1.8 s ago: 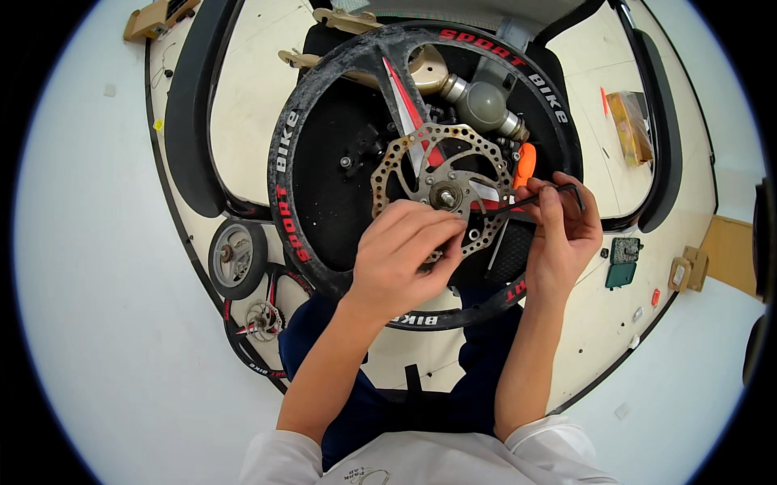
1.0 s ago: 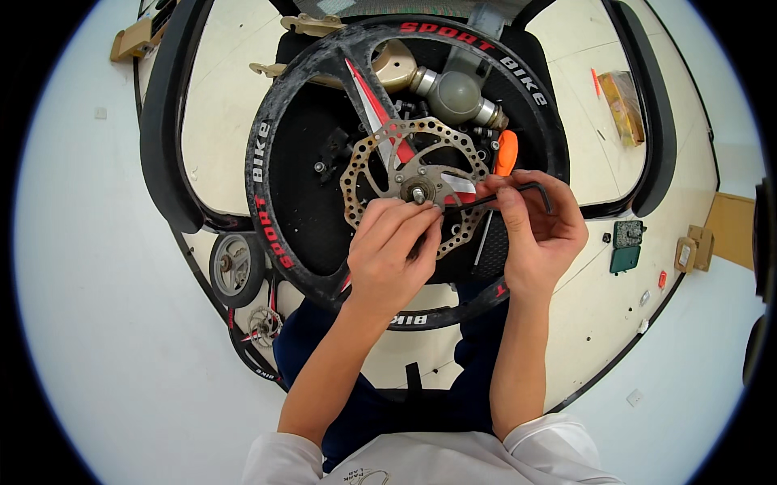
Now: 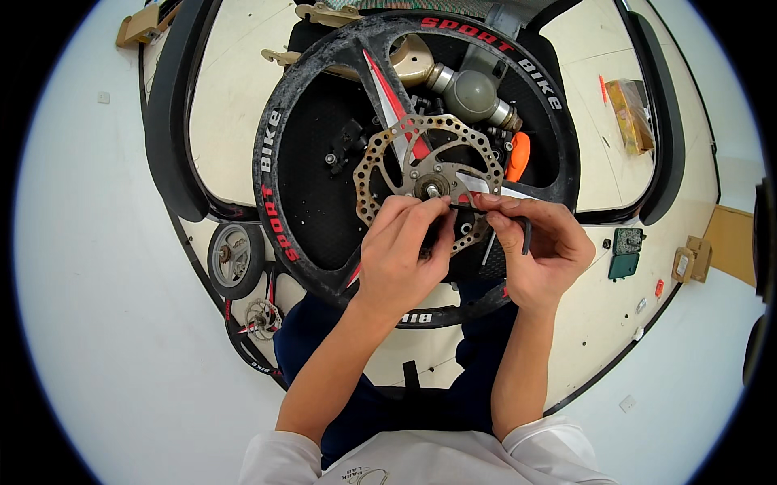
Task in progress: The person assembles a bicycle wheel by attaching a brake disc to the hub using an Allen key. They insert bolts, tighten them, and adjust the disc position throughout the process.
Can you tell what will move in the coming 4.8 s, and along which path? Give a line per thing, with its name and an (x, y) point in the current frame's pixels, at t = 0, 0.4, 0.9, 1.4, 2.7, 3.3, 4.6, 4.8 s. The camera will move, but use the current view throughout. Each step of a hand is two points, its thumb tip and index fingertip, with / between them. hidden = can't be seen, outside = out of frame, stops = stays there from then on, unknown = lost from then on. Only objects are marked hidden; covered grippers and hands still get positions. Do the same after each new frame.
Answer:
black L-shaped Allen key: (498, 215) (486, 216) (501, 233) (498, 173) (457, 167) (458, 167) hidden hidden
left hand: (445, 221)/(445, 199) (444, 221)/(443, 205) (447, 222)/(447, 201) (442, 217)/(442, 212) (382, 151)/(389, 161) (381, 146)/(387, 149) (394, 144)/(401, 163) (393, 144)/(399, 165)
right hand: (491, 213)/(498, 202) (486, 223)/(491, 204) (483, 224)/(494, 204) (496, 183)/(499, 173) (473, 177)/(461, 164) (462, 180)/(466, 172) (497, 176)/(493, 165) (505, 170)/(503, 158)

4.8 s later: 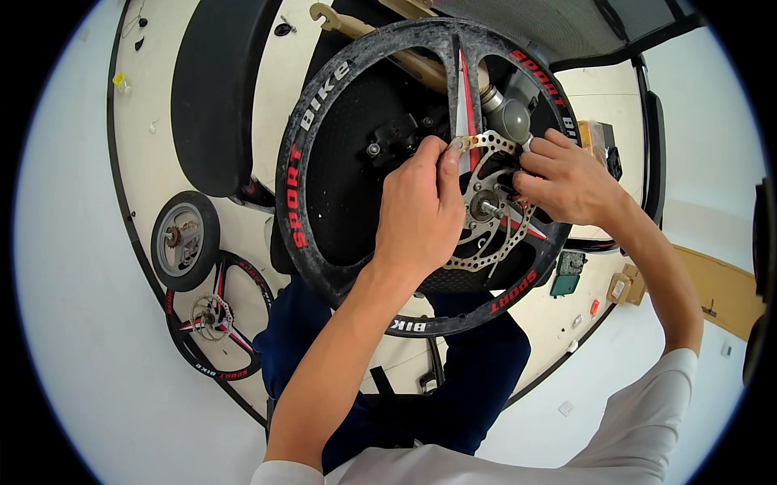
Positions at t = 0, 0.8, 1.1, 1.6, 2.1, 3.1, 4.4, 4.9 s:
right hand: (528, 197)/(535, 187) (521, 176)/(524, 174) (521, 171)/(524, 169) (518, 178)/(519, 176) (522, 187)/(524, 180) (513, 184)/(507, 178) (497, 182)/(503, 178) (512, 188)/(511, 179)

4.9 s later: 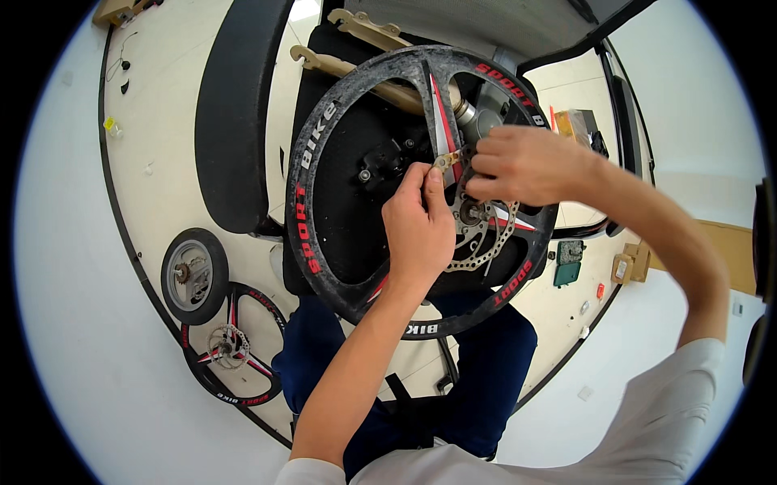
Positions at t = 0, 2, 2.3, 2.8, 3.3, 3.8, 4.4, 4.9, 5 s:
perforated steel brake disc: (470, 209) (477, 224) (477, 225) (473, 229) (473, 226) (466, 215) (462, 210) stops
black three-spoke bicycle wheel: (422, 192) (432, 200) (431, 201) (431, 205) (433, 201) (422, 194) stops
left hand: (434, 168)/(438, 183) (431, 166)/(453, 176) (432, 165)/(451, 180) (429, 166)/(448, 180) (437, 164)/(451, 187) (440, 166)/(444, 191) (424, 166)/(431, 191) (416, 167)/(426, 189) (416, 167)/(426, 188)
right hand: (491, 189)/(488, 182) (488, 185)/(488, 186) (492, 190)/(493, 187) (491, 217)/(489, 197) (496, 218)/(484, 197) (498, 212)/(472, 175) (474, 231)/(480, 186) (462, 233)/(478, 192) (459, 233)/(477, 193)

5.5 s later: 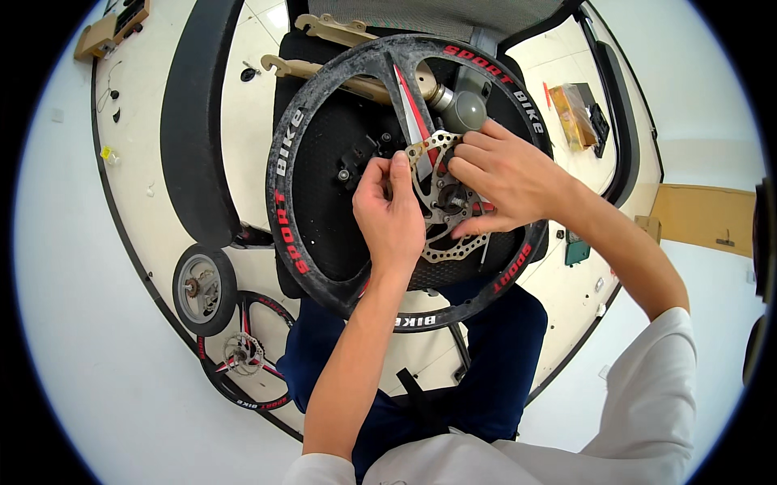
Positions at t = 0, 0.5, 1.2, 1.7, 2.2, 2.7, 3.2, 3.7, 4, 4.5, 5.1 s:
black L-shaped Allen key: (472, 202) (494, 216) (466, 221) (466, 220) (461, 219) (480, 209) (532, 152) (533, 147) (537, 149) (519, 169) (524, 182)
small steel bolt: hidden hidden hidden hidden hidden hidden hidden (411, 211) (450, 224) (448, 212) (456, 209)
left hand: (395, 154)/(406, 182) (400, 153)/(412, 181) (399, 150)/(413, 179) (399, 150)/(412, 179) (391, 156)/(408, 180) (366, 165)/(383, 170) (319, 171)/(304, 165) (401, 217)/(401, 198) (444, 231)/(443, 218) (442, 220)/(449, 210) (449, 218)/(453, 209)
right hand: (456, 230)/(466, 173) (484, 227)/(500, 223) (467, 223)/(484, 209) (471, 221)/(486, 208) (461, 225)/(479, 231) (482, 213)/(498, 225) (543, 156)/(528, 195) (540, 154)/(516, 180) (547, 155)/(524, 181) (525, 173)/(510, 196) (515, 184)/(498, 190)

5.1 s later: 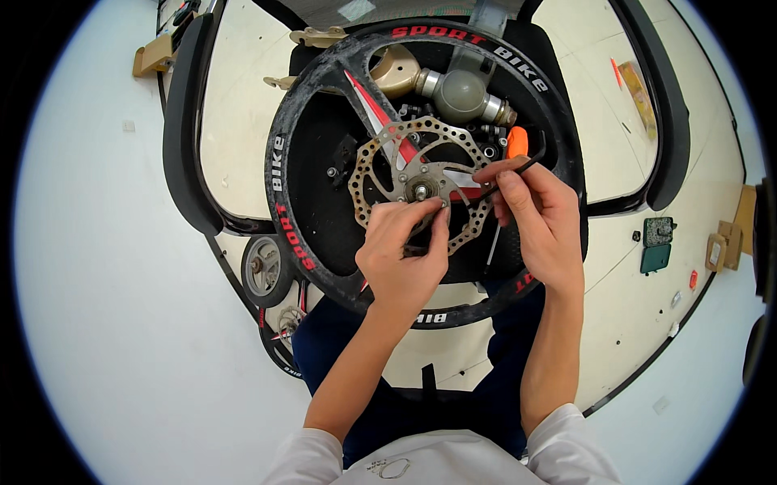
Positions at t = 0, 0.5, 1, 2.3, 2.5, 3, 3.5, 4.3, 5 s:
black L-shaped Allen key: (516, 171) (499, 190) (496, 197) (480, 206) (451, 212) (469, 229) (479, 203) (489, 211) (501, 181)
right hand: (500, 174)/(483, 182) (476, 194)/(468, 191) (468, 204)/(466, 194) (460, 214)/(462, 196) (452, 219)/(447, 200) (458, 215)/(451, 198) (460, 209)/(461, 192) (453, 212)/(463, 200) (478, 191)/(481, 178)

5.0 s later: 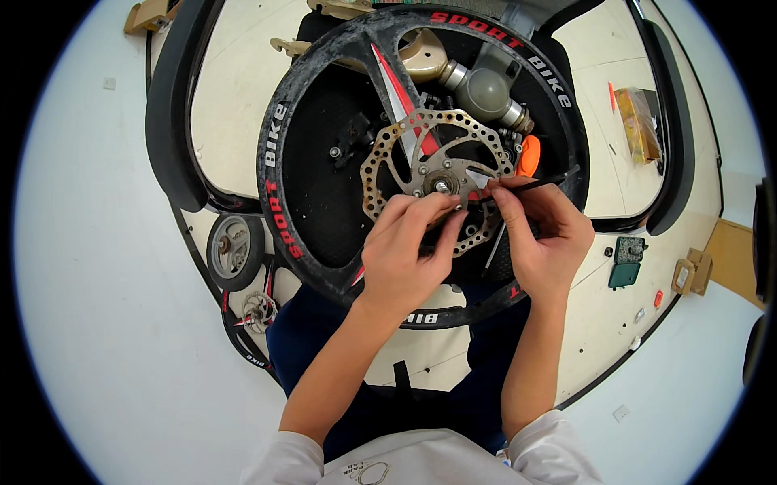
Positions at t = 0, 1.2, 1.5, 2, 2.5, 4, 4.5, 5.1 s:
black L-shaped Allen key: (522, 188) (517, 193) (491, 212) (496, 214) (522, 239) (500, 210) (499, 204) (523, 190)
right hand: (497, 194)/(502, 182) (479, 201)/(484, 188) (470, 212)/(479, 198) (461, 215)/(477, 202) (461, 214)/(471, 179) (473, 207)/(471, 183) (465, 208)/(480, 200) (489, 196)/(496, 189)

